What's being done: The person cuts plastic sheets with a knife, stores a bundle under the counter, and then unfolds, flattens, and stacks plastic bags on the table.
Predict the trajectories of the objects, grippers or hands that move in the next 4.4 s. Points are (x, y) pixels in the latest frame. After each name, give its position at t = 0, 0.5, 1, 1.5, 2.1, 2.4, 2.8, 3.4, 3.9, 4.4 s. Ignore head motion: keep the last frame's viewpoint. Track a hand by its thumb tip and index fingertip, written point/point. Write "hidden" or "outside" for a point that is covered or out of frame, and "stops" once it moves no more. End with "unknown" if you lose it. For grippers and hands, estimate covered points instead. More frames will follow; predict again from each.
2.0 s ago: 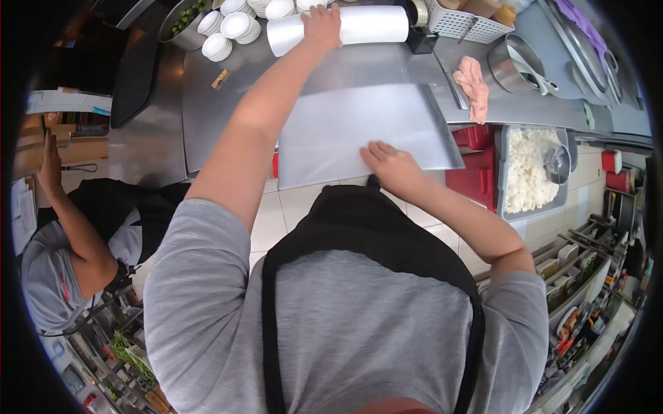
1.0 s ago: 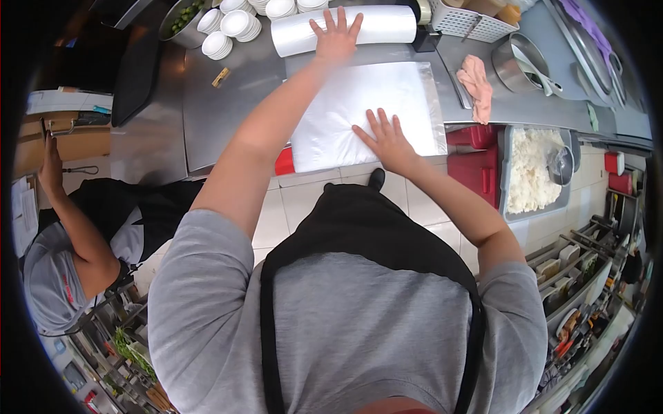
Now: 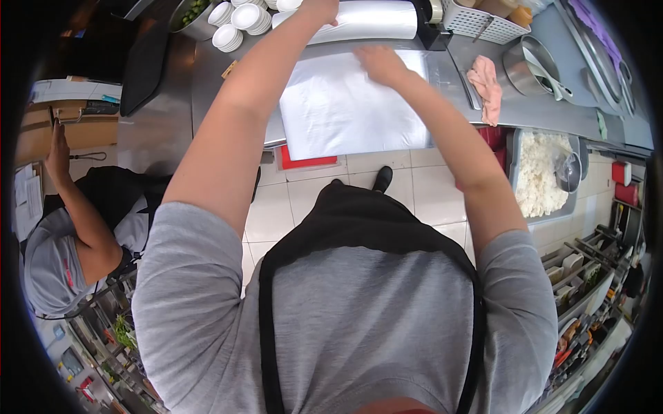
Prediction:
stack of white plastic sheets: (357, 103) (363, 105) (374, 151) (360, 104) (369, 158) (365, 108) (360, 111) (362, 109) (355, 110) (377, 114)
left hand: (330, 26)/(325, 14) (353, 25)/outside (339, 35)/(332, 1) (337, 29)/(341, 14) (345, 20)/outside (336, 25)/(324, 8) (325, 42)/(319, 21) (350, 92)/(340, 70) (311, 98)/(293, 78) (398, 136)/(406, 101)
right hand: (360, 67)/(359, 55) (375, 133)/(366, 116) (412, 155)/(391, 144) (368, 122)/(361, 89) (399, 196)/(383, 179) (388, 95)/(379, 85) (370, 69)/(364, 57) (352, 97)/(362, 71) (406, 94)/(427, 76) (466, 80)/(468, 70)

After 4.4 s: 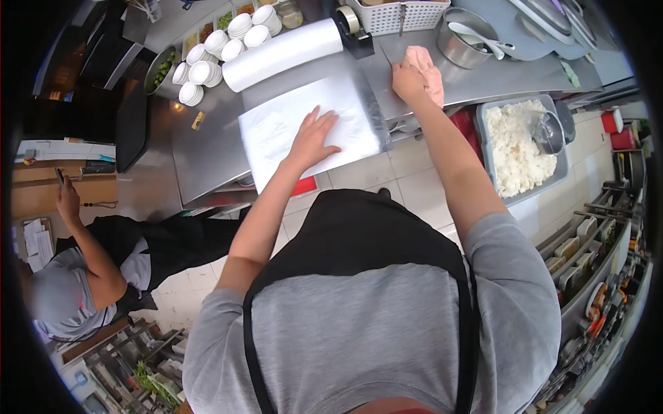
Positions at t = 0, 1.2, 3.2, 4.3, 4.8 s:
stack of white plastic sheets: (311, 129) (334, 125) (324, 140) hidden hidden
steel knife: (392, 66) (411, 130) (380, 155) (373, 158) (363, 162)
left hand: (336, 143)/(333, 110) (373, 105)/(378, 85) (372, 107)/(367, 77) unknown
right hand: (396, 73)/(397, 63) (420, 137)/(410, 132) (386, 163)/(387, 160) (381, 168)/(386, 165) unknown

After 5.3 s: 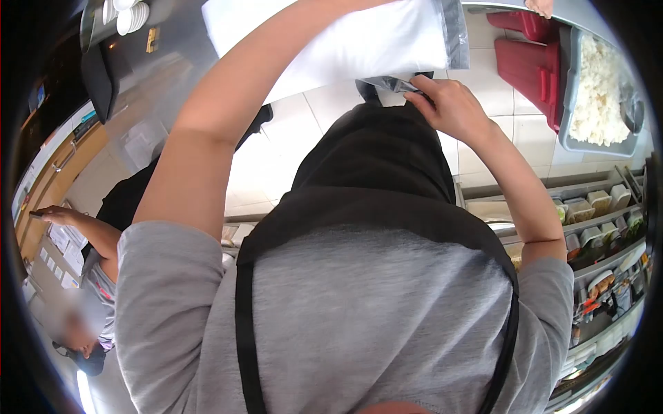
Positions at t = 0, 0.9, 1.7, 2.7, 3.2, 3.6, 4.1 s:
stack of white plastic sheets: (340, 41) hidden hidden (315, 24) (315, 18) (311, 20) outside
steel knife: (399, 86) (398, 94) (311, 102) (513, 44) outside outside outside
right hand: (412, 93)/(420, 87) (404, 101)/(411, 93) (313, 107)/(323, 101) (524, 98)/(529, 78) outside (423, 48)/(435, 26) (434, 14)/outside

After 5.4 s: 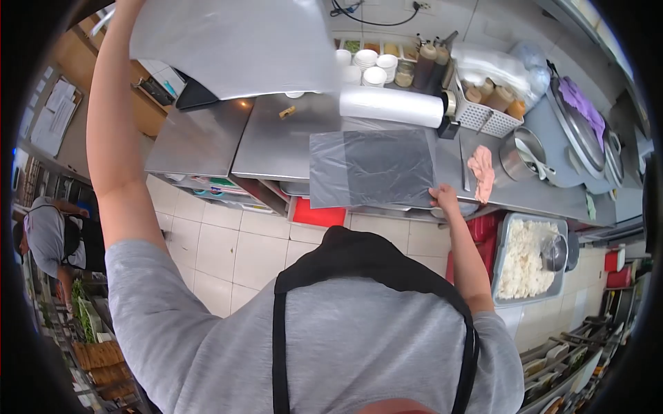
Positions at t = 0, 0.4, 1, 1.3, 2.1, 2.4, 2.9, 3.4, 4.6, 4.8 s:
stack of white plastic sheets: (236, 41) (250, 43) (259, 73) (316, 27) (456, 70) (492, 72) (496, 67) stops
left hand: outside outside outside outside (398, 16)/(400, 17) (421, 24)/(416, 23) (350, 89)/(345, 98) (350, 68)/(355, 74) (353, 76)/(352, 73) (353, 92)/(355, 82)
right hand: (429, 186)/(433, 189) (425, 182)/(437, 171) (412, 157)/(418, 148) (382, 155)/(381, 142) (539, 77)/(543, 71) (555, 76)/(565, 68) (433, 107)/(441, 107) (441, 102)/(443, 100) (447, 132)/(450, 124) (460, 117)/(460, 114)

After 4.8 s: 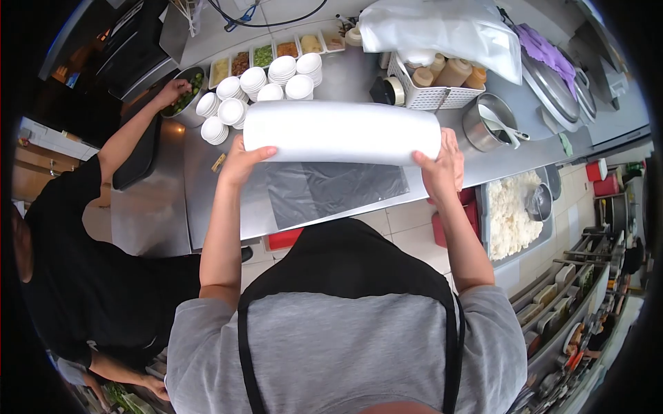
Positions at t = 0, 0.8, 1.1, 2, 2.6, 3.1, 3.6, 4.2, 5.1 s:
white roll of plastic film: (342, 131) (336, 141) (342, 116) (377, 94) (373, 90) (373, 89) (376, 90) (399, 88) (396, 131)
stack of white plastic sheets: (442, 33) (442, 33) (442, 33) (402, 19) (416, 24) stops
translucent plastic bag with blue print: hidden hidden hidden hidden hidden hidden outside (512, 4) (463, 19)
left hand: (276, 147)/(275, 127) (263, 125)/(267, 124) (308, 102)/(298, 109) (393, 99)/(376, 94) (392, 94)/(377, 91) (395, 94)/(380, 92) (398, 95)/(383, 93) (410, 97)/(388, 91) outside
right hand: (420, 143)/(418, 134) (395, 167)/(394, 158) (458, 87)/(454, 87) (402, 31)/(402, 29) outside (436, 8)/(436, 11) outside (555, 23)/(553, 16) (529, 72)/(485, 52)

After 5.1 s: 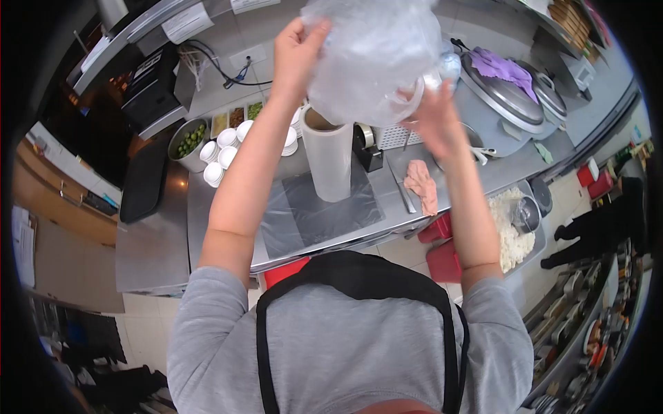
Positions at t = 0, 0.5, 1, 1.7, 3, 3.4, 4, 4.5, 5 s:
white roll of plastic film: (329, 155) (329, 155) (329, 155) (329, 155) (329, 155) (329, 155) (329, 155) (331, 138) (327, 128)
translucent plastic bag with blue print: (373, 57) (294, 135) (309, 209) (284, 236) (296, 195) (312, 203) (335, 171) (330, 154) (326, 141)
left hand: (331, 22)/(332, 22) (220, 146)/(227, 137) (301, 160)/(315, 158) (293, 143)/(303, 158) (260, 100)/(261, 83) (242, 141)/(312, 134) (298, 159)/(305, 158) (293, 165)/(301, 169) (280, 132)/(295, 129)
right hand: (436, 79)/(405, 77) (376, 82)/(364, 86) (354, 121)/(346, 126) (366, 144)/(362, 148) (319, 185)/(313, 172) (334, 179)/(317, 184) (350, 152)/(349, 153) (354, 163)/(352, 168) (354, 138)/(352, 129)

